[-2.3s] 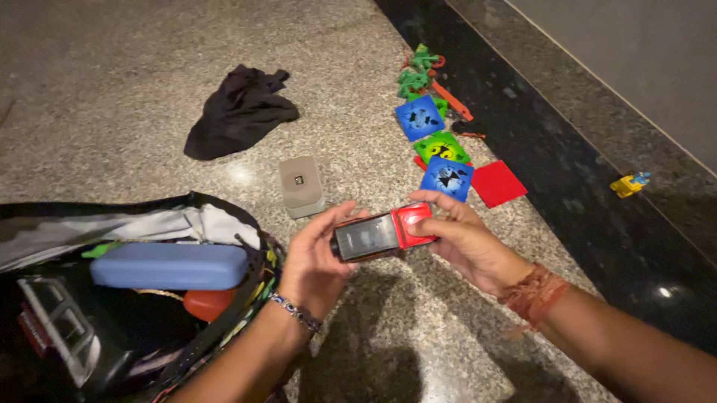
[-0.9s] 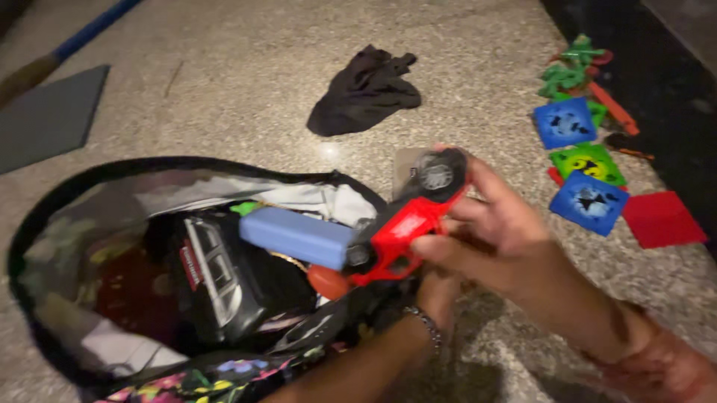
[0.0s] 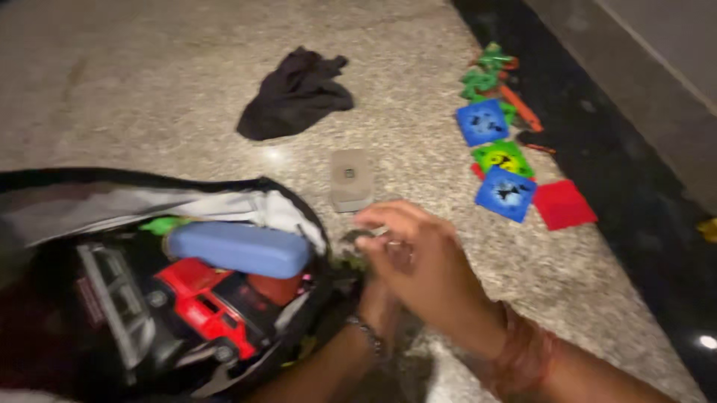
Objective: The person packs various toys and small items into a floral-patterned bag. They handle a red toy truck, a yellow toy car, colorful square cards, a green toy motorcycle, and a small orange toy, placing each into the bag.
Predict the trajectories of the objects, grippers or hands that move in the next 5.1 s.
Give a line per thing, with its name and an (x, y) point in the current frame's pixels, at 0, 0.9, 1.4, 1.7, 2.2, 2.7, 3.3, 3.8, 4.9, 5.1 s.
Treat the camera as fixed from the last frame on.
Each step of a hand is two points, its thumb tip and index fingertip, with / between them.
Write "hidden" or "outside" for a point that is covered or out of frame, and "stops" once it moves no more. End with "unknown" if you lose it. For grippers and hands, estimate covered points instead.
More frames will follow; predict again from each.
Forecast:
small yellow and blue toy truck: (709, 229) (709, 229) (709, 229) outside (696, 224) (630, 193) (519, 221) (499, 237) (487, 243) (487, 244)
left hand: (399, 238)/(422, 235) (395, 262)/(399, 261) (396, 269)/(403, 267) (395, 272)/(402, 273) (402, 269)/(407, 267) (419, 239)/(423, 238) (472, 246)/(467, 214) (464, 247)/(465, 224) stops
right hand: (365, 244)/(357, 220) (616, 237)/(624, 223) (680, 240)/outside (693, 233)/outside (667, 239)/(695, 235) (612, 205)/(614, 206) (526, 230)/(522, 215) (508, 250)/(500, 229) (502, 238)/(487, 227) (502, 239)/(487, 228)

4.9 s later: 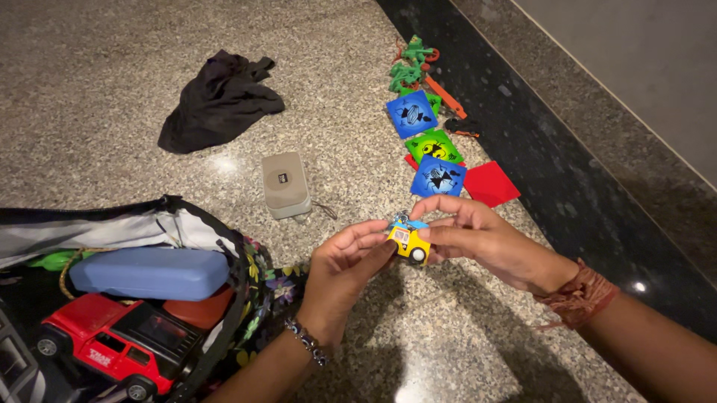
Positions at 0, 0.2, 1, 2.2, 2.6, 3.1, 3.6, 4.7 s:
small yellow and blue toy truck: (409, 241) (409, 241) (409, 241) (332, 218) (215, 260) (98, 288) stops
left hand: (387, 247)/(390, 227) (388, 248)/(391, 225) (388, 248)/(388, 225) (291, 222)/(326, 208) (322, 245)/(336, 228) (335, 242)/(347, 220) (314, 228)/(329, 229) (341, 228)/(332, 219)
right hand: (426, 233)/(413, 223) (426, 233)/(412, 224) (427, 233)/(414, 223) (352, 229)/(337, 197) (225, 287)/(210, 235) (197, 261)/(177, 224) (319, 228)/(305, 211) (413, 219)/(409, 209)

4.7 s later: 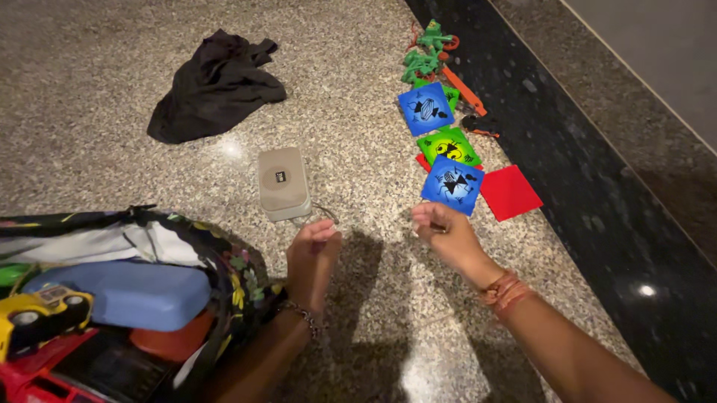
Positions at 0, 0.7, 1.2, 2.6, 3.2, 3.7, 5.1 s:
blue square card with black figure: (451, 185) (437, 179) (439, 201) (400, 337) stops
green square card with black figure: (448, 148) (448, 148) (434, 163) (368, 304) stops
blue square card with striped figure: (426, 109) (426, 109) (426, 109) (426, 109) (426, 109) (418, 118) (441, 323)
green square card: (450, 96) (450, 96) (450, 96) (450, 96) (450, 96) (414, 81) (432, 307)
plain red square card: (510, 193) (510, 193) (510, 193) (482, 208) (525, 266) stops
long flat orange tool: (463, 90) (463, 90) (463, 90) (463, 90) (463, 90) (473, 106) hidden
green toy motorcycle: (421, 65) (421, 65) (421, 65) (421, 65) (421, 65) (417, 57) (411, 224)
left hand: (338, 235)/(329, 223) (354, 220)/(345, 202) (374, 214)/(355, 192) (383, 249)/(363, 217) (388, 166)/(363, 148) (384, 170)/(361, 151) (371, 231)/(371, 231)
right hand: (417, 226)/(413, 214) (431, 177)/(440, 148) (420, 196)/(441, 161) (460, 209)/(486, 172) (426, 139)/(458, 100) (391, 96)/(421, 62) (462, 264)/(436, 214)

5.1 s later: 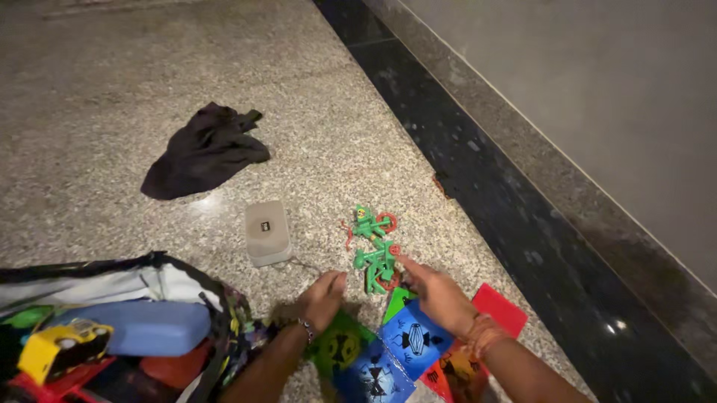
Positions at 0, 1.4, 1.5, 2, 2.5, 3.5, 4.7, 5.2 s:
long flat orange tool: hidden (377, 292) (414, 322) (407, 316) (415, 320) (417, 317) (362, 274) (311, 233)
left hand: (344, 277)/(345, 277) (358, 275)/(360, 272) (358, 279)/(362, 273) (357, 275)/(363, 277) (347, 266)/(361, 275) (341, 268)/(357, 273) (291, 251)/(296, 263) (217, 232)/(234, 247)
right hand: (425, 299)/(398, 256) (382, 298)/(380, 319) (392, 291)/(382, 317) (390, 300)/(379, 330) (399, 289)/(390, 332) (401, 285)/(386, 328) (399, 291)/(384, 294) (374, 240)/(364, 227)

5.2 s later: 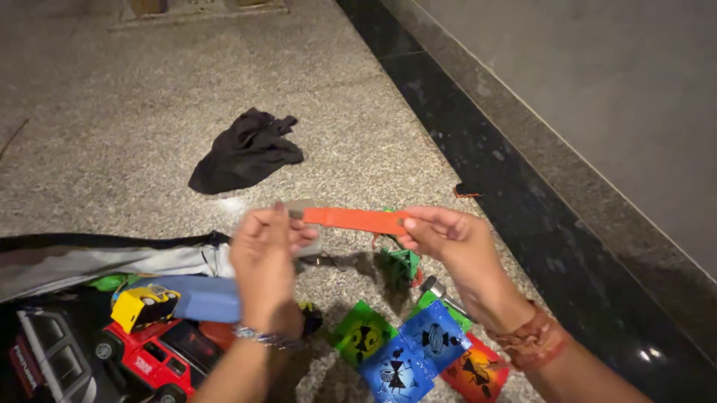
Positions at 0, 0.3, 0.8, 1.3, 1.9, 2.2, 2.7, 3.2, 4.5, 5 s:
blue square card with black figure: (397, 376) (397, 376) (397, 376) (397, 376) (397, 376) (397, 376) (396, 377) (407, 378) (417, 294) (416, 294)
green square card with black figure: (363, 337) (363, 337) (363, 337) (363, 337) (363, 337) (363, 337) (376, 336) (354, 349) (357, 241) (340, 202)
long flat orange tool: (353, 219) (282, 230) (175, 244) (110, 301) stops
left hand: (279, 208)/(291, 223) (198, 208)/(204, 212) (81, 238)/(94, 226) (37, 267)/(26, 244) (359, 305)/(358, 280) (374, 338)/(382, 319) (352, 355)/(382, 312) (361, 338)/(358, 315) (341, 250)/(337, 239) (311, 208)/(312, 194)
right hand: (412, 225)/(403, 215) (345, 238)/(332, 220) (316, 247)/(305, 230) (359, 247)/(347, 238) (404, 264)/(396, 258) (422, 300)/(418, 276) (430, 399)/(391, 332) (421, 383)/(396, 344) (446, 287)/(443, 289) (445, 285)/(438, 286)

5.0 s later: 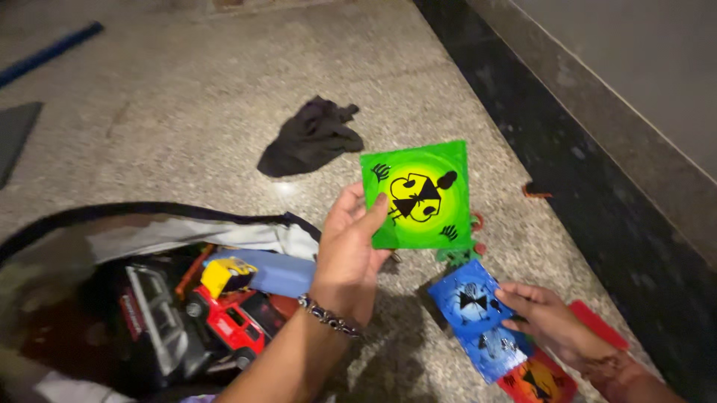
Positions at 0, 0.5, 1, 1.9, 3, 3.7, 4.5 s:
blue square card with black figure: (470, 299) (465, 296) (452, 284) (410, 262) (300, 238) (143, 339) (117, 353)
green square card with black figure: (417, 196) (198, 260) (131, 364) stops
blue square card with striped figure: (499, 346) (499, 346) (499, 346) (499, 346) (499, 346) (485, 348) (480, 351)
left hand: (381, 200)/(382, 187) (210, 214)/(221, 209) (250, 215)/(244, 210) (390, 270)/(398, 253) (288, 206)/(297, 197) (165, 298)/(184, 292) (306, 253)/(328, 252)
right hand: (504, 293)/(496, 293) (497, 288)/(486, 291) (488, 273)/(475, 273) (462, 278)/(445, 255) (482, 279)/(465, 259) outside/(479, 330) (480, 364)/(475, 327)

